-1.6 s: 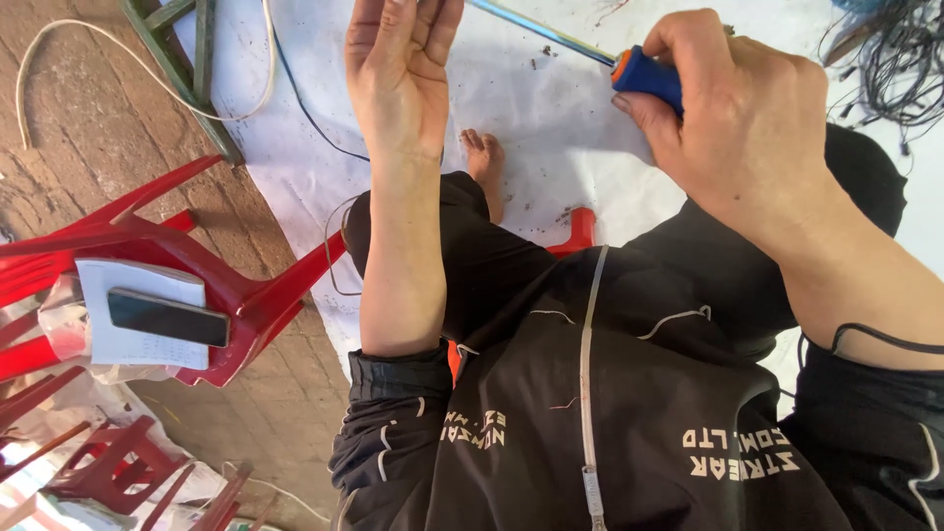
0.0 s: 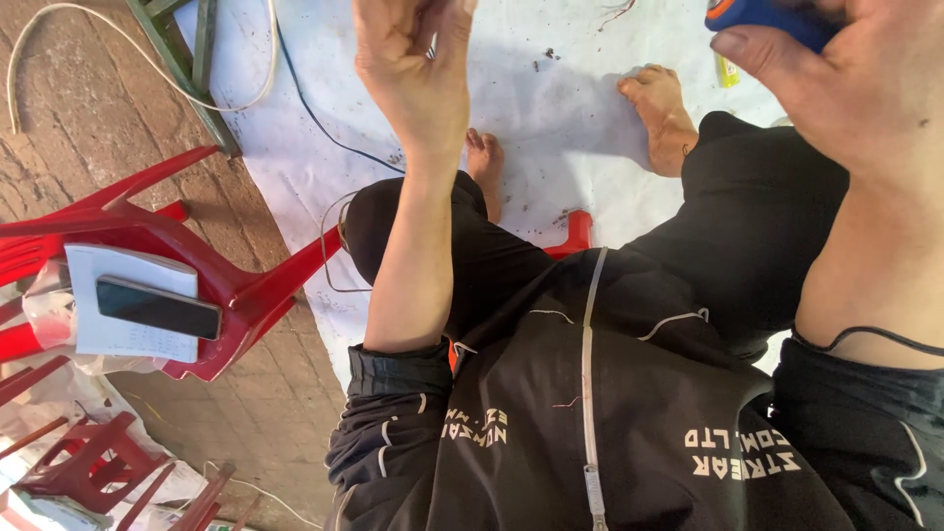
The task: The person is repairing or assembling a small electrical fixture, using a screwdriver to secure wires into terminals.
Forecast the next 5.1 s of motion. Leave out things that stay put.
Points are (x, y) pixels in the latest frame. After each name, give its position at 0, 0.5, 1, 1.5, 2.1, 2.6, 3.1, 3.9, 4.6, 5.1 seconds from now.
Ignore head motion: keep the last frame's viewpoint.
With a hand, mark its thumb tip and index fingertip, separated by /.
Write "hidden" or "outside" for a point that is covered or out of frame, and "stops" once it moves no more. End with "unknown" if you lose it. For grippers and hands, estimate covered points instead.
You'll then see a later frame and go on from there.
blue and orange screwdriver: (726, 12) (705, 18) (633, 58) (638, 57) (635, 61) (634, 31) (746, 77) outside outside outside
right hand: (711, 32)/(732, 7) (701, 48)/(725, 14) (646, 74)/(666, 42) (645, 76)/(663, 45) (646, 94)/(645, 72) (648, 60)/(678, 32) (714, 78)/(751, 63) outside (672, 29)/outside (680, 27)/(672, 12)

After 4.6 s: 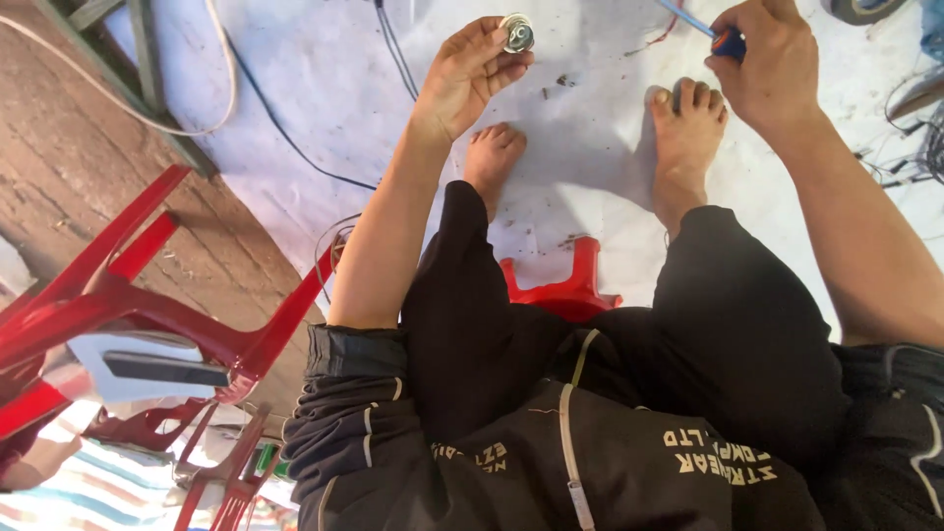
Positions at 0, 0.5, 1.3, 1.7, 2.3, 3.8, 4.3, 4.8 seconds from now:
blue and orange screwdriver: (711, 34) (711, 50) (748, 67) stops
round white lamp socket: (515, 32) (534, 58) (521, 56) (501, 60) stops
small metal terminal: hidden hidden hidden hidden (616, 78) (616, 81) (611, 90) (614, 98)
small screw: hidden hidden hidden hidden hidden (679, 81) (634, 98) (625, 103)
left hand: (502, 34)/(509, 30) (527, 62)/(533, 52) (519, 45)/(530, 52) (578, 51)/(604, 56) (608, 78)/(637, 52) (605, 82)/(626, 62) (604, 92)/(624, 76) (609, 102)/(617, 88)
right hand: (714, 63)/(724, 31) (725, 50)/(718, 34) (673, 96)/(671, 89) (623, 86)/(624, 72) (628, 72)/(637, 74) (686, 84)/(685, 74) (634, 99)/(649, 93) (623, 98)/(637, 100)

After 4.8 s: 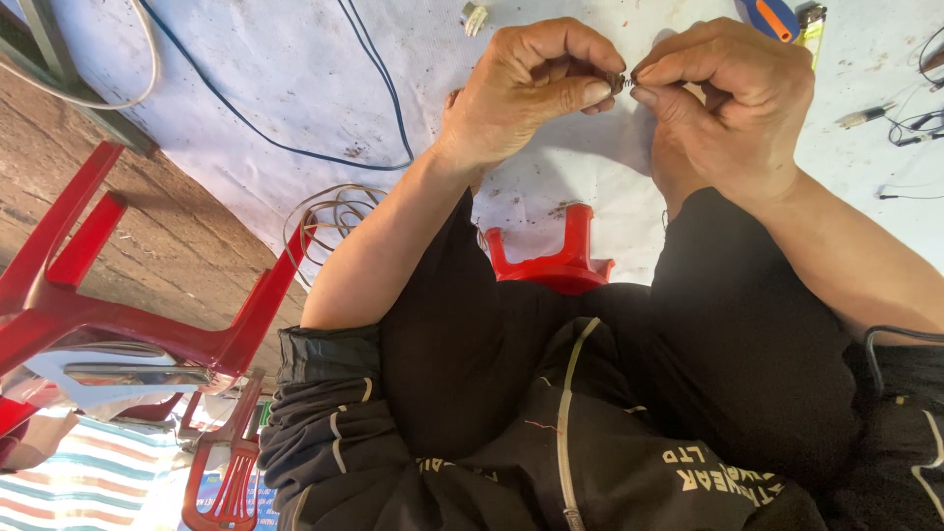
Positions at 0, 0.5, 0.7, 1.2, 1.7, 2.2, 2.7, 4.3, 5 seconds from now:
left hand: (610, 88)/(621, 69) (608, 84)/(616, 71) (608, 78)/(617, 69) (517, 7)/(521, 18) (485, 36)/(494, 21) (467, 51)/(480, 34) (471, 56)/(475, 47) (600, 94)/(610, 79) outside
right hand: (626, 74)/(644, 79) (641, 65)/(634, 61) (657, 52)/(660, 55) (711, 7)/outside (598, 34)/(594, 24) (641, 25)/(609, 29) (663, 14)/(639, 26) (616, 95)/(625, 85) (616, 88)/(637, 75)

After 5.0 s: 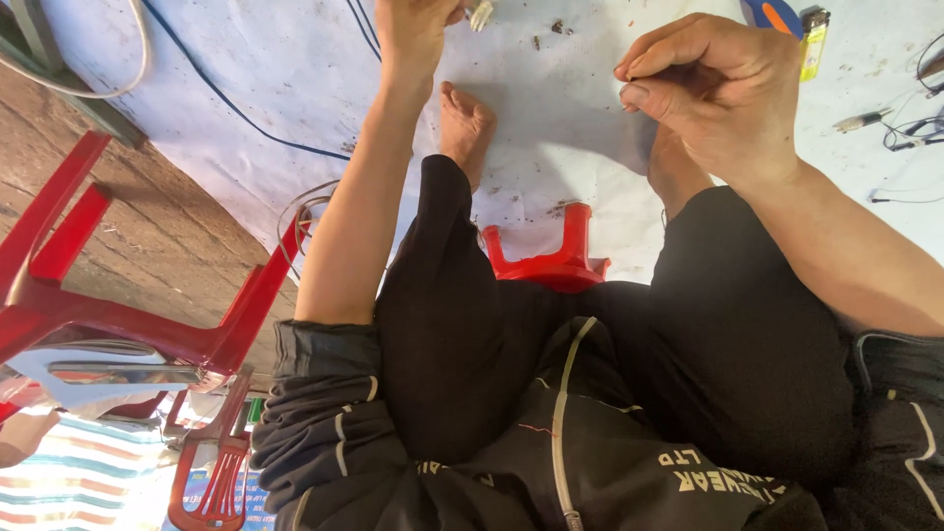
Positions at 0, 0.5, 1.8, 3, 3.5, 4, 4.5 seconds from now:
round white lamp socket: (478, 13) hidden (563, 28) (588, 72) (593, 92) (578, 76) (493, 47)
small metal terminal: (619, 77) (605, 72) (616, 64) hidden (606, 99) hidden hidden
left hand: outside (486, 1)/(465, 9) (535, 11)/(574, 26) (606, 98)/(599, 51) (612, 120)/(608, 66) (598, 102)/(588, 54) (515, 78)/(492, 30)
right hand: (615, 89)/(636, 76) (604, 75)/(616, 66) (611, 62)/(623, 52) (620, 83)/(635, 76) (601, 101)/(612, 90) (655, 43)/(661, 38) (594, 49)/(580, 34)

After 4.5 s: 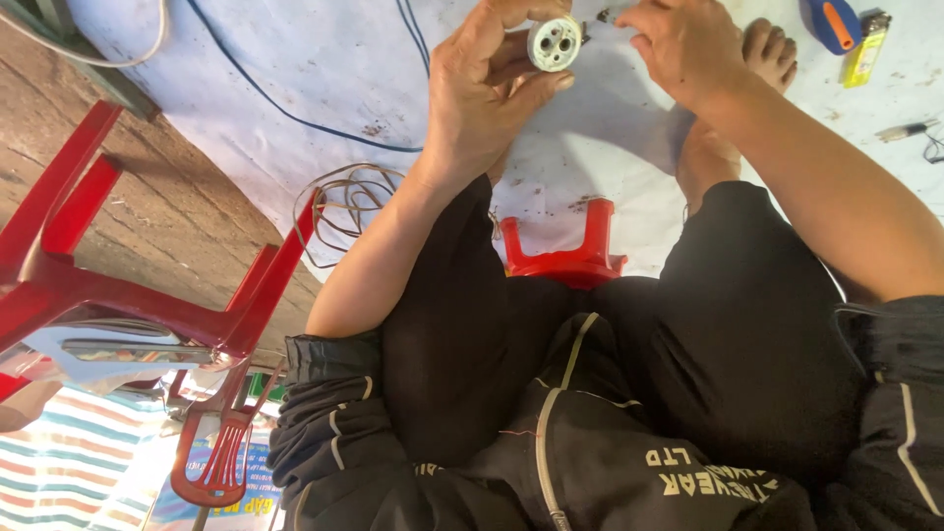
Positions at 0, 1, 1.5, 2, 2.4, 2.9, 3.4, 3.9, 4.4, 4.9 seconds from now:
round white lamp socket: (555, 43) (528, 69) (570, 63) (549, 70) (540, 77) (499, 40) (616, 278) outside outside outside
small dark metal contact: (605, 16) (573, 37) hidden hidden hidden (637, 46) (831, 206) hidden hidden hidden
left hand: (569, 75)/(555, 23) (545, 96)/(528, 47) (568, 90)/(580, 44) (552, 96)/(553, 43) (547, 103)/(552, 50) (491, 78)/(489, 13) (614, 335)/(606, 222) outside outside outside
right hand: (635, 40)/(622, 23) (597, 29)/(595, 29) (657, 28)/(658, 29) unknown

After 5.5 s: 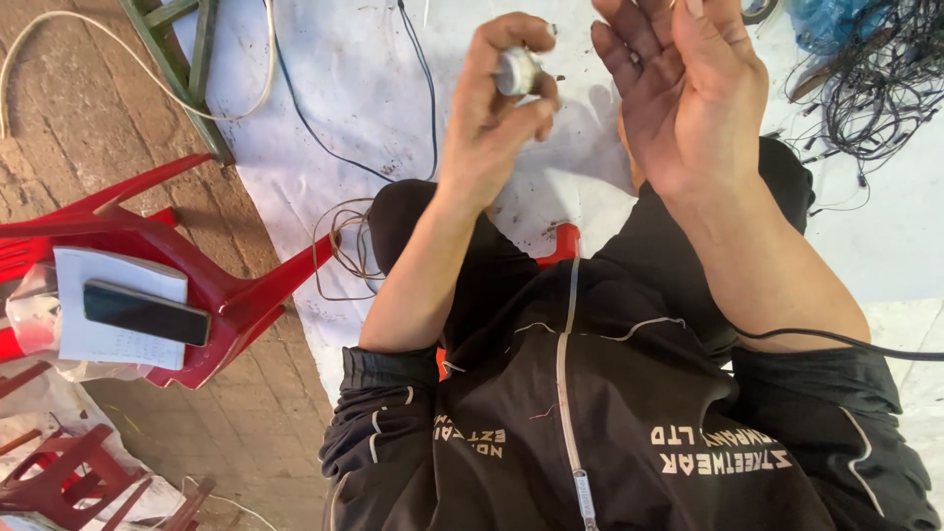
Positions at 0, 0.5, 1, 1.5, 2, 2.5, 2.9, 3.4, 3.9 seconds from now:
round white lamp socket: (516, 71) (541, 111) (517, 102) (506, 98) (536, 69) (558, 75) (560, 80) (562, 75) (563, 82)
left hand: (546, 105)/(543, 43) (589, 88)/(581, 79) (565, 87)/(566, 101) (552, 81)/(550, 91) (570, 94)/(549, 36) (572, 100)/(563, 44) (571, 99)/(568, 54) (579, 103)/(556, 39) (586, 104)/(568, 54)
right hand: (683, 0)/outside (616, 28)/(596, 16) (609, 32)/(616, 33) (560, 81)/(574, 79) (580, 75)/(588, 69) (565, 81)/(578, 80) (568, 86)/(584, 84) (604, 81)/(643, 59) (598, 90)/(626, 72)

